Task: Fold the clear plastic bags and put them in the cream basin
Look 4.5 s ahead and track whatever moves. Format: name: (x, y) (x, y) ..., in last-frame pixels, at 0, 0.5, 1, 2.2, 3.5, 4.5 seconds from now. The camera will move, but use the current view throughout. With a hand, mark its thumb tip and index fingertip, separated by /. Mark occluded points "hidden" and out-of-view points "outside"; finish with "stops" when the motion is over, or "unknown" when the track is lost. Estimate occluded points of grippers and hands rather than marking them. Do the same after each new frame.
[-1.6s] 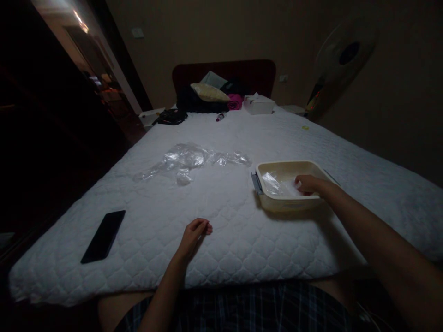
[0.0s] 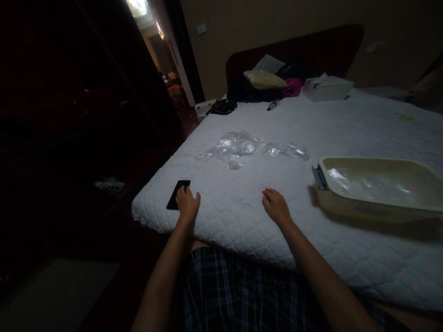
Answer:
clear plastic bag: (235, 163) (235, 163) (235, 163) (235, 163) (232, 180) (251, 212)
left hand: (198, 193)/(190, 188) (187, 191)/(177, 192) (182, 192)/(177, 191) (182, 183)/(180, 182) (234, 183)/(234, 185) (245, 192)/(248, 193)
right hand: (264, 197)/(261, 193) (264, 197)/(261, 193) (264, 197)/(262, 193) (264, 197)/(262, 193) (264, 197)/(261, 193) (253, 202)/(252, 201)

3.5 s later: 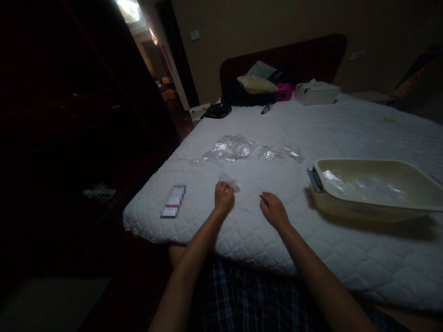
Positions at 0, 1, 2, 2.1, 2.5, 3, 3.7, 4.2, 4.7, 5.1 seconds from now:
clear plastic bag: (229, 184) (249, 217) (239, 216) (238, 216) (248, 219) (252, 216) (255, 217) (261, 234) (256, 238) (254, 236)
left hand: (231, 187)/(231, 189) (242, 196)/(245, 197) unknown
right hand: (262, 201)/(259, 196) (251, 206)/(250, 205) (263, 198)/(258, 201) (260, 201)/(256, 204) (257, 204)/(257, 207) (267, 200)/(266, 200) (272, 197)/(272, 197) (277, 200)/(274, 201) (259, 210)/(257, 203) (261, 208)/(258, 201)

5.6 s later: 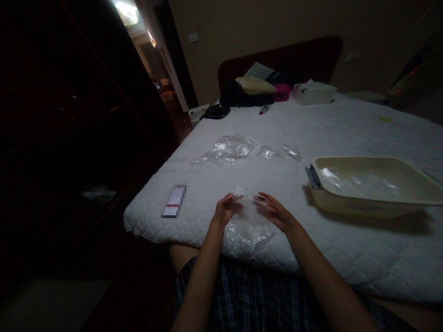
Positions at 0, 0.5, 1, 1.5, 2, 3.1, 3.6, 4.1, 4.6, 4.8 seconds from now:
clear plastic bag: (248, 224) (249, 222) (251, 223) (252, 223) (256, 220) (253, 210) (255, 209) (258, 209) stops
left hand: (232, 197)/(232, 199) (236, 196)/(237, 197) (237, 198)/(238, 201) (232, 195)/(238, 197) (242, 197)/(245, 196) (235, 190)/(235, 193) (249, 207)/(248, 198) stops
right hand: (266, 200)/(261, 194) (267, 197)/(260, 199) (267, 197)/(264, 195) (268, 197)/(265, 195) (272, 194)/(269, 192) (273, 202)/(273, 198) (273, 200)/(273, 199) (284, 214)/(280, 203) (288, 216)/(290, 215) (292, 214)/(293, 214)

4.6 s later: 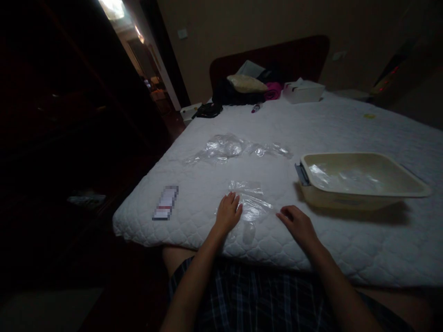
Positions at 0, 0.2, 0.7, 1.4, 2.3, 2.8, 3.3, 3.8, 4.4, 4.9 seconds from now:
left hand: (241, 206)/(240, 197) (240, 206)/(240, 197) (241, 206)/(240, 197) (241, 206)/(241, 198) (241, 206)/(240, 198) (241, 207)/(240, 197) (214, 196)/(218, 192) (207, 197)/(213, 195) (211, 194)/(213, 196) (215, 200)/(216, 195)
right hand: (279, 213)/(282, 212) (283, 210)/(284, 210) (266, 221)/(267, 219) (260, 216)/(261, 212) (274, 214)/(276, 216) (257, 203)/(255, 192) (258, 207)/(256, 191) (263, 198)/(261, 192) (221, 219)/(219, 219) (221, 214)/(219, 216)

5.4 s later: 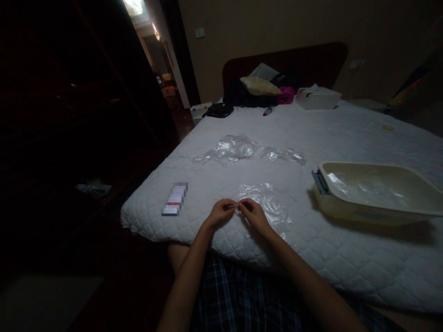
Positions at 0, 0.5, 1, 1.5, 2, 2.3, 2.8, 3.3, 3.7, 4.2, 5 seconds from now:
left hand: (235, 210)/(237, 206) (236, 207)/(236, 207) (235, 207)/(236, 208) (235, 208)/(236, 206) (235, 207)/(235, 203) (236, 208)/(236, 202) (234, 208)/(238, 207) (233, 207)/(236, 206) (233, 207)/(236, 206) (241, 221)/(245, 218) (245, 227)/(252, 219)
right hand: (239, 204)/(238, 205) (245, 201)/(244, 199) (234, 219)/(238, 217) (242, 206)/(240, 207) (244, 200)/(242, 198) (245, 202)/(243, 199) (246, 203)/(245, 206) (251, 215)/(245, 213) (251, 253)/(250, 254) (252, 247)/(248, 244) (262, 202)/(257, 200)

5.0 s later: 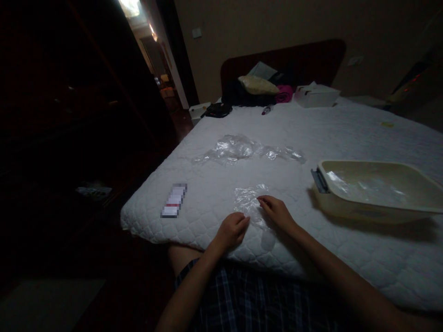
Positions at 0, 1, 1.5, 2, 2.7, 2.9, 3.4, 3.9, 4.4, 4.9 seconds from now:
left hand: (245, 227)/(252, 219) (243, 228)/(250, 220) (243, 228)/(250, 219) (243, 228)/(250, 218) (243, 227)/(250, 219) (254, 234)/(260, 226) (259, 236)/(265, 229) (259, 236)/(264, 227) (259, 236)/(263, 223) (258, 235)/(262, 223)
right hand: (261, 202)/(256, 200) (260, 203)/(259, 205) (267, 205)/(262, 200) (274, 242)/(263, 240) (271, 236)/(264, 233) (274, 233)/(265, 228) (279, 218)/(275, 216) (274, 211)/(272, 207) (275, 213)/(270, 212) (289, 215)/(283, 210)

